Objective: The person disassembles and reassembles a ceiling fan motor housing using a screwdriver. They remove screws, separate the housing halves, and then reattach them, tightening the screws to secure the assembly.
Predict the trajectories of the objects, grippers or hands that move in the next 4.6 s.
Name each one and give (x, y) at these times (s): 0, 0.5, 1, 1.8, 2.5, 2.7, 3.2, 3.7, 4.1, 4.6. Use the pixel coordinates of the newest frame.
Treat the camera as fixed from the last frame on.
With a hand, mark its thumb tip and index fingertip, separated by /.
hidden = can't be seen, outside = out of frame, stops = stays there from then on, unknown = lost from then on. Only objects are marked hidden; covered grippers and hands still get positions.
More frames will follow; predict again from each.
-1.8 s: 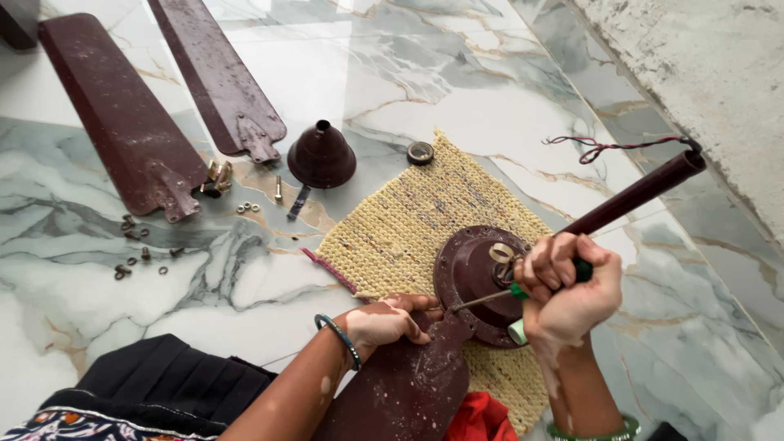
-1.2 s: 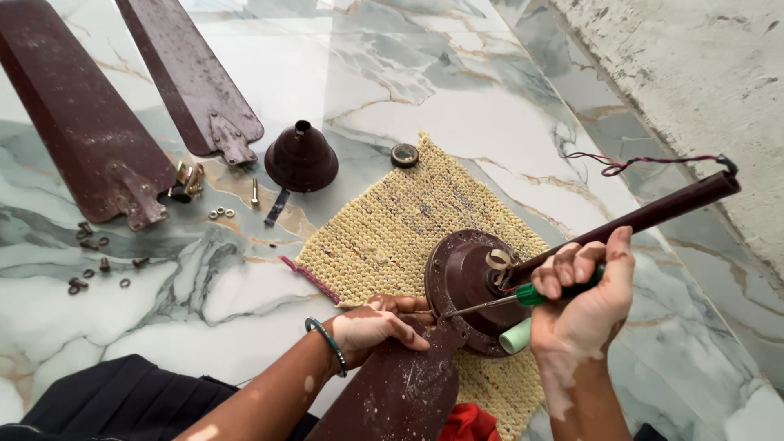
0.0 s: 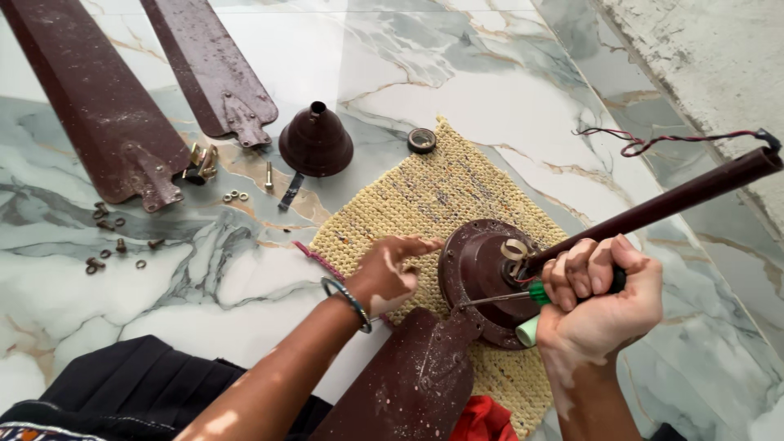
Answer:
green-handled screwdriver: (537, 292) (513, 291) (505, 280) (518, 291) (555, 292) (566, 296) (556, 293) (565, 296) (586, 318) (591, 319)
left hand: (412, 279)/(437, 250) (421, 288)/(437, 254) (418, 293)/(435, 251) (446, 285)/(453, 247) (537, 301)/(555, 296) (532, 311)/(556, 300) (522, 303)/(539, 286) (533, 308)/(551, 268) (534, 329)/(558, 309) (535, 329)/(567, 310)
right hand: (628, 243)/(605, 284) (591, 237)/(573, 277) (559, 236)/(567, 274) (581, 249)/(572, 281) (549, 279)/(570, 265) (561, 303)/(595, 276) (566, 299)/(591, 273) (572, 311)/(593, 277) (589, 331)/(617, 311) (593, 334)/(621, 314)

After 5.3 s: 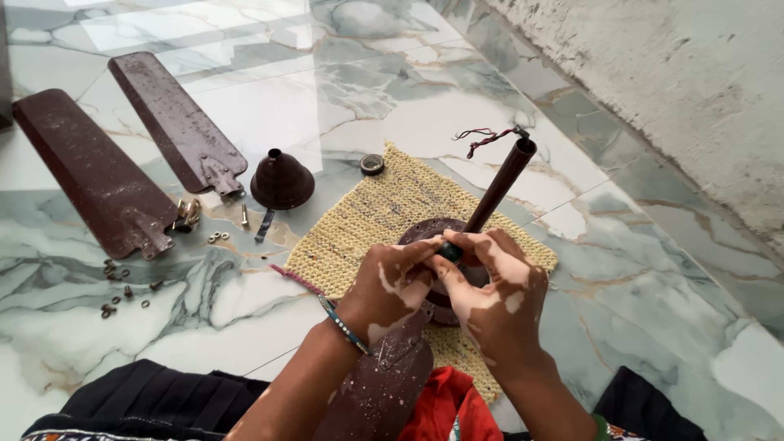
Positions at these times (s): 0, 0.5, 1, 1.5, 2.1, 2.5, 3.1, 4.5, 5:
green-handled screwdriver: (446, 254) (446, 258) (444, 265) (443, 264) (451, 301) (439, 282) (418, 240) (421, 236) (385, 232)
maroon fan motor with downrod: (437, 277) (437, 277) (437, 277) (437, 277) (437, 277) (437, 277) (442, 268) (436, 265) (414, 268)
maroon fan blade: (381, 392) (381, 392) (381, 392) (381, 392) (381, 392) (361, 368) (183, 325) (186, 343) (187, 344)
left hand: (427, 270)/(441, 248) (435, 278)/(447, 245) (436, 277)/(445, 252) (431, 279)/(433, 256) (435, 319)/(430, 296) outside/(360, 355) (301, 362)/(331, 248) (330, 364)/(316, 240) (386, 249)/(385, 200)
right hand: (438, 262)/(451, 233) (442, 264)/(450, 236) (442, 277)/(446, 247) (441, 281)/(434, 254) (445, 303)/(444, 265) (441, 270)/(445, 233) (422, 222)/(425, 193) (425, 221)/(442, 191) (372, 229)/(395, 205)

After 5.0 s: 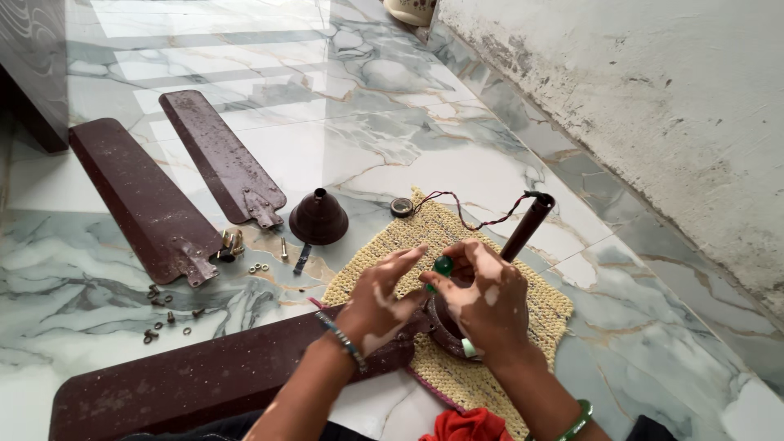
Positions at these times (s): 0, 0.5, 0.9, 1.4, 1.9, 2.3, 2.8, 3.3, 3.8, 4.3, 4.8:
green-handled screwdriver: (435, 278) (435, 262) (417, 263) (418, 268) (434, 263) (447, 269) (447, 272) (448, 277) (444, 265) (433, 260) (449, 277)
maroon fan motor with downrod: (463, 314) (463, 314) (463, 314) (475, 305) (485, 312) (493, 316) (495, 315) (503, 317) stops
left hand: (426, 293)/(426, 248) (423, 279)/(432, 242) (415, 274)/(413, 233) (422, 262)/(425, 228) (441, 263)/(455, 236) (449, 264)/(465, 238) (452, 269)/(468, 240) (447, 276)/(454, 249) (447, 267)/(446, 240) (442, 265)/(452, 237) (457, 264)/(465, 243)
right hand: (424, 275)/(444, 255) (432, 266)/(433, 247) (417, 273)/(405, 244) (526, 196)/(526, 178) (541, 204)/(546, 197) (543, 208)/(545, 199) (541, 207)/(544, 199) (532, 210)/(537, 202) (535, 213)/(540, 205) stops

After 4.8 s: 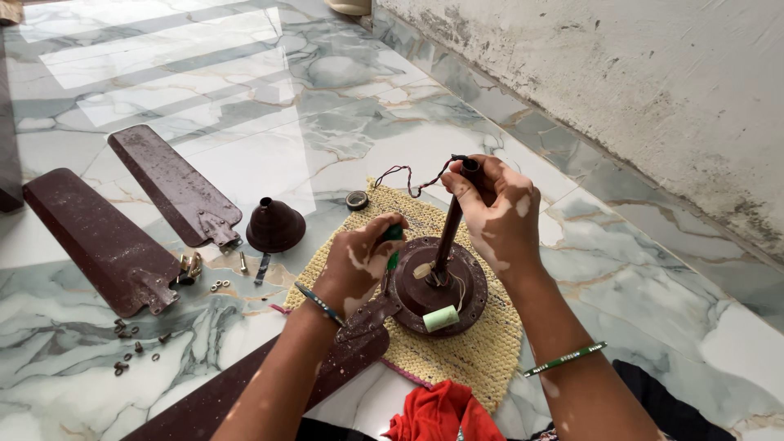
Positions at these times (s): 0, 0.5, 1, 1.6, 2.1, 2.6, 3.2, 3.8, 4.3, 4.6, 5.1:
green-handled screwdriver: (392, 255) (382, 240) (390, 256) (388, 251) (389, 256) (393, 252) (388, 251) (387, 241) (393, 262) (394, 261) (378, 249)
left hand: (397, 240)/(402, 218) (399, 236)/(386, 220) (387, 250)/(399, 215) (392, 241)/(389, 218) (391, 250)/(399, 224) (405, 247)/(398, 226) (389, 242)/(394, 211) (399, 236)/(390, 221) (389, 258)/(407, 236) (397, 254)/(406, 233) (397, 242)/(381, 227)

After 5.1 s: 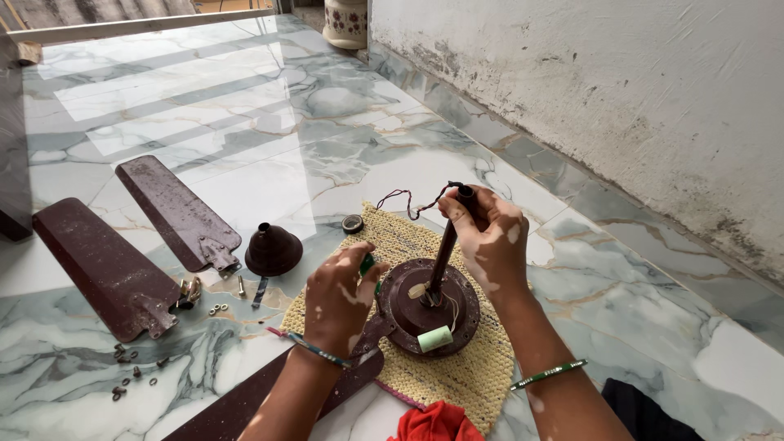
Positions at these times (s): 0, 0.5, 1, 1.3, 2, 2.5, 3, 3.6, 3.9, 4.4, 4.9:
green-handled screwdriver: (370, 272) (387, 285) (379, 274) (381, 290) (370, 274) (380, 287) (372, 275) (379, 275) (385, 272) (379, 274) (375, 275)
left hand: (387, 265)/(372, 251) (388, 282)/(398, 261) (388, 269)/(379, 256) (375, 288)/(392, 263) (382, 269)/(372, 268) (378, 281)/(387, 255) (377, 266)/(374, 235) (381, 270)/(384, 247) (394, 265)/(388, 243) (392, 264)/(382, 245) (383, 258)/(374, 227)

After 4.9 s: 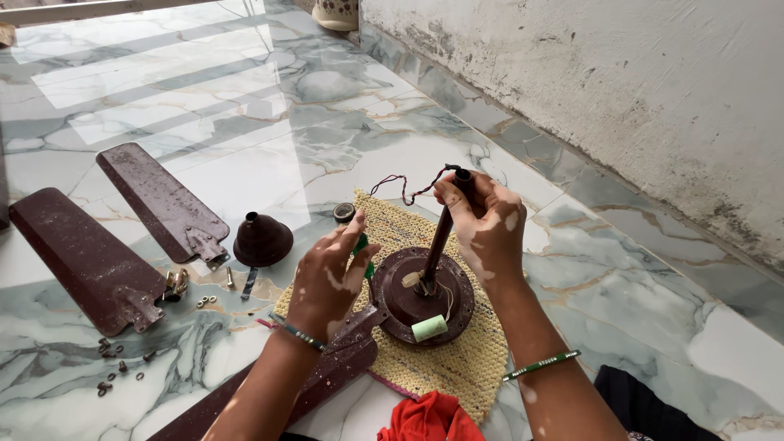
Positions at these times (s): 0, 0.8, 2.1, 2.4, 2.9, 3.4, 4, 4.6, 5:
left hand: (374, 247)/(365, 216) (354, 243)/(350, 215) (367, 243)/(360, 222) (355, 248)/(362, 218) (382, 255)/(362, 251) (361, 249)/(363, 228) (383, 261)/(340, 258) (363, 244)/(359, 219) (378, 257)/(351, 253)

